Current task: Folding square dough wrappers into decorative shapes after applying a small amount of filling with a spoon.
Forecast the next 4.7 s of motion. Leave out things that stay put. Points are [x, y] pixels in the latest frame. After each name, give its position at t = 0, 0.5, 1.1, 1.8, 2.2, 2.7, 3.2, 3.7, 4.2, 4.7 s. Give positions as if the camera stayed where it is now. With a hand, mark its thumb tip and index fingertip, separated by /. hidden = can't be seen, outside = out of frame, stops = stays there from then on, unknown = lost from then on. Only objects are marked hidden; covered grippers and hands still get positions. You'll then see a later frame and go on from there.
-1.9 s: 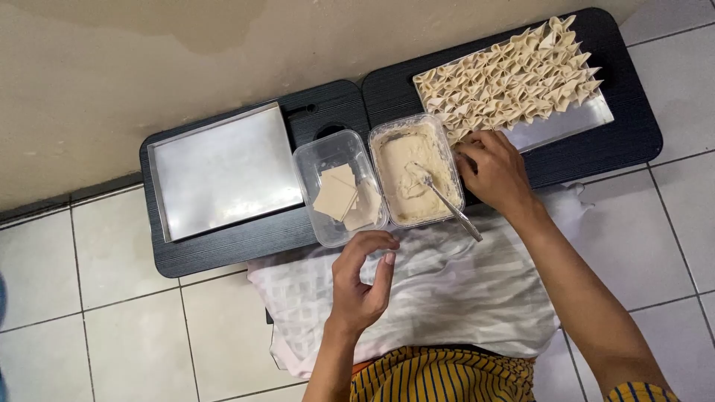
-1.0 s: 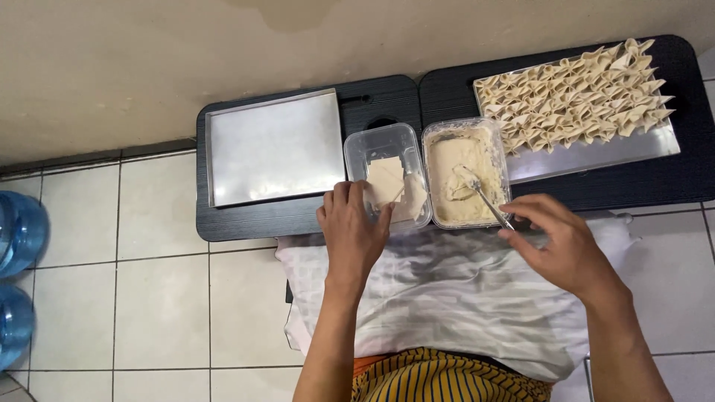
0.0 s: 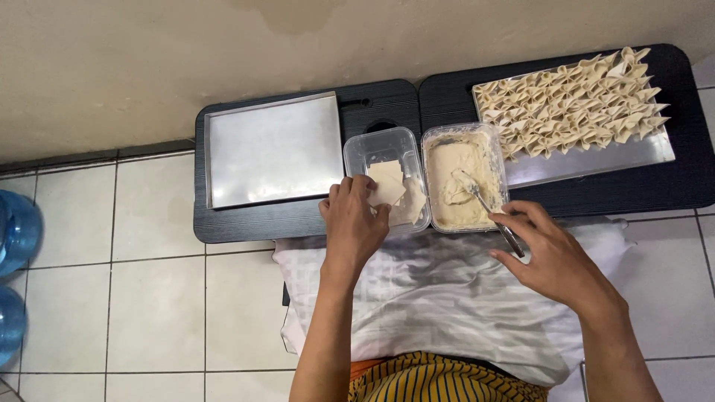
metal spoon: [490, 212] [495, 211] [494, 199] [522, 184] [511, 184] [518, 176] [516, 179] [524, 175] [551, 165] [579, 157]
square dough wrapper: [385, 190] [391, 194] [392, 193] [419, 202] stops
left hand: [382, 209]/[374, 189] [380, 211]/[381, 187] [390, 205]/[381, 172] [416, 201]/[419, 198] [417, 201]/[419, 200] [419, 200]/[421, 197] [419, 201]/[421, 198] [416, 199]/[422, 197] [418, 202]/[420, 198] [417, 200]/[418, 201]
right hand: [495, 255]/[494, 218] [517, 248]/[504, 218] [495, 219]/[491, 191] [552, 177]/[535, 179] [521, 185]/[517, 183] [544, 167]/[526, 167] [521, 176]/[516, 178] [544, 165]/[524, 167] [582, 159]/[561, 161] [617, 147]/[593, 149]

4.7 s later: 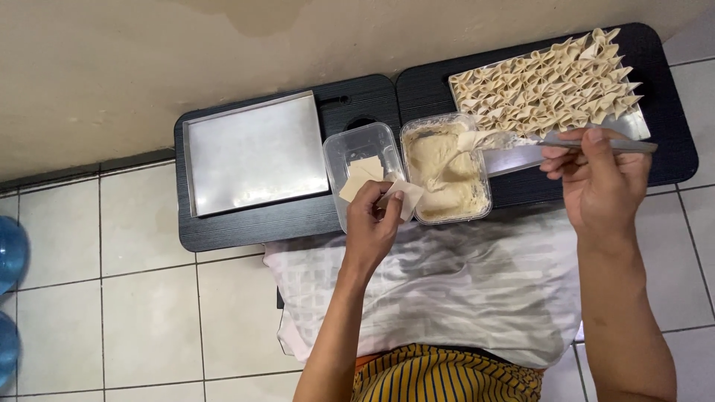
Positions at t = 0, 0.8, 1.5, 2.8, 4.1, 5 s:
metal spoon: [556, 144] [586, 134] [512, 188] [504, 223] [501, 221] [497, 230]
left hand: [400, 195]/[401, 197] [401, 195]/[404, 200] [396, 205]/[406, 216] [392, 207]/[402, 198] [391, 208]/[407, 213] [392, 213]/[405, 212]
right hand: [592, 132]/[569, 135] [633, 122]/[604, 122] [543, 182]/[526, 180] [517, 236]/[506, 221] [513, 234]/[502, 220] [508, 245]/[502, 231]

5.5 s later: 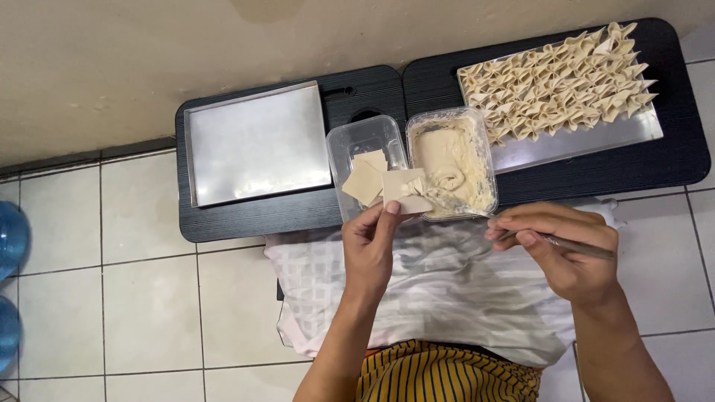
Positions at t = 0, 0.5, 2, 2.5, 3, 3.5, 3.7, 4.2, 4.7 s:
metal spoon: [508, 226] [508, 227] [505, 227] [508, 223] [518, 226] [518, 231] [517, 230] [516, 229] [522, 215]
square dough wrapper: [407, 191] [408, 194] [403, 193] [410, 197] [413, 198] stops
left hand: [394, 207]/[412, 206] [391, 202]/[412, 205] [388, 207]/[401, 228] [390, 204]/[404, 224] [397, 212]/[412, 205] [402, 213]/[426, 211] [397, 213]/[420, 210] [406, 217]/[421, 214] [395, 210]/[409, 230]
right hand: [517, 235]/[506, 223] [515, 238]/[507, 218] [506, 242]/[501, 226] [511, 240]/[507, 221] [527, 242]/[511, 228] [516, 246]/[509, 235] [520, 244]/[508, 229] [523, 245]/[511, 222] [538, 227]/[522, 211]

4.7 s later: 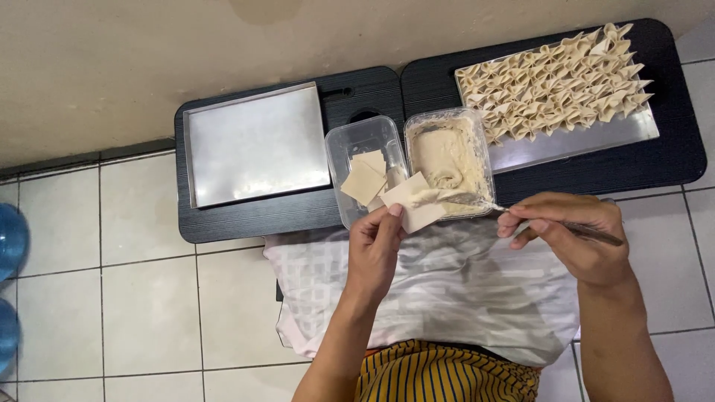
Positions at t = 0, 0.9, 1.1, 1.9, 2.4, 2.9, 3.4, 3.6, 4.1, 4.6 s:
metal spoon: [520, 214] [515, 225] [520, 226] [517, 230] [512, 229] [510, 237] [523, 229] [521, 233] [520, 229] [517, 234]
left hand: [394, 210]/[408, 230] [404, 215]/[422, 209] [406, 216]/[427, 224] [399, 207]/[418, 208] [395, 209]/[418, 217] [400, 211]/[423, 209] [399, 212]/[425, 210] [405, 219]/[423, 212] [405, 217]/[425, 222] [395, 214]/[407, 230]
right hand: [535, 226]/[520, 210] [524, 241]/[509, 229] [526, 234]/[512, 227] [523, 242]/[510, 221] [518, 252]/[508, 237] [510, 254]/[504, 237] [525, 245]/[519, 234] [525, 249]/[518, 226] [527, 247]/[521, 230] [530, 254]/[513, 244]

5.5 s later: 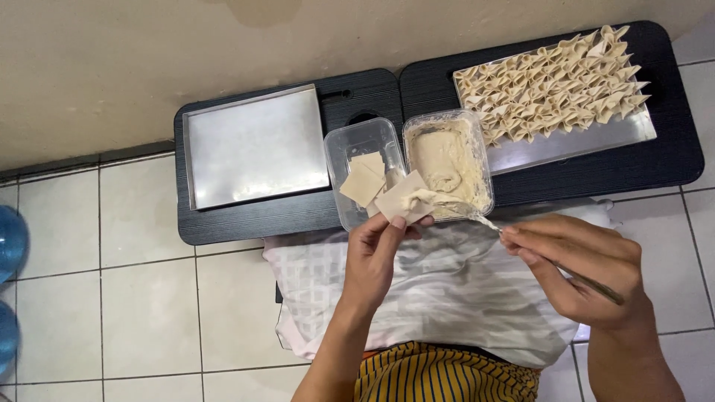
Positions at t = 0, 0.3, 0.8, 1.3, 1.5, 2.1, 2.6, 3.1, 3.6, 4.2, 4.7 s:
left hand: [401, 219]/[422, 214] [395, 217]/[420, 223] [387, 216]/[414, 211] [382, 216]/[400, 235] [382, 217]/[402, 234] [395, 223]/[418, 218] [388, 219]/[415, 220] [389, 213]/[404, 239] [398, 221]/[419, 213] [391, 215]/[418, 218] [396, 222]/[410, 240]
right hand: [519, 254]/[511, 235] [519, 255]/[511, 239] [532, 262]/[511, 242] [531, 252]/[518, 243] [527, 255]/[517, 243] [521, 266]/[507, 249] [526, 270]/[508, 254] [532, 256]/[522, 247] [532, 265]/[515, 247] [532, 255]/[519, 242] [526, 263]/[510, 247]

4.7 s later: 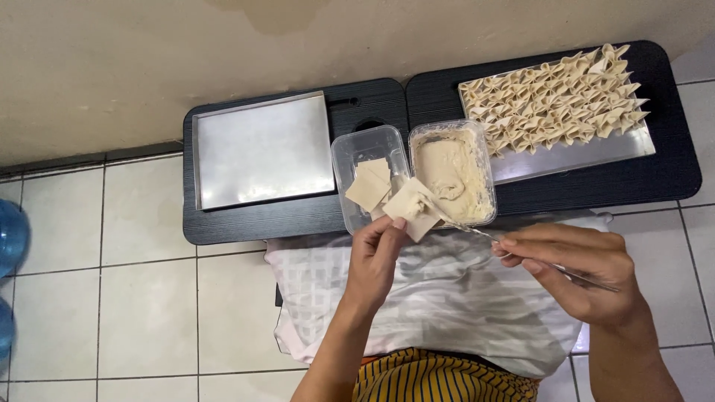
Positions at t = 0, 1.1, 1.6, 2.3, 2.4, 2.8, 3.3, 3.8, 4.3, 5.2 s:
metal spoon: [516, 247] [518, 242] [510, 241] [514, 236] [511, 238] [513, 239] [549, 205] [489, 212] [477, 210] [477, 210]
square dough wrapper: [414, 209] [411, 204] [405, 201] [397, 194] [397, 194] [401, 193] [410, 205] [418, 215] [427, 226] [430, 226]
left hand: [401, 224]/[414, 242] [396, 217]/[416, 232] [386, 213]/[415, 211] [380, 201]/[402, 199] [380, 200]/[404, 199] [382, 201]/[405, 210] [387, 209]/[413, 206] [393, 214]/[419, 220] [402, 218]/[411, 238] [410, 235]/[426, 224]
right hand: [528, 267]/[512, 251] [523, 256]/[516, 239] [522, 261]/[510, 244] [527, 256]/[518, 235] [518, 262]/[511, 236] [537, 263]/[525, 239] [586, 224]/[571, 202] [492, 239]/[487, 207] [511, 227]/[508, 197] [457, 238]/[452, 233]

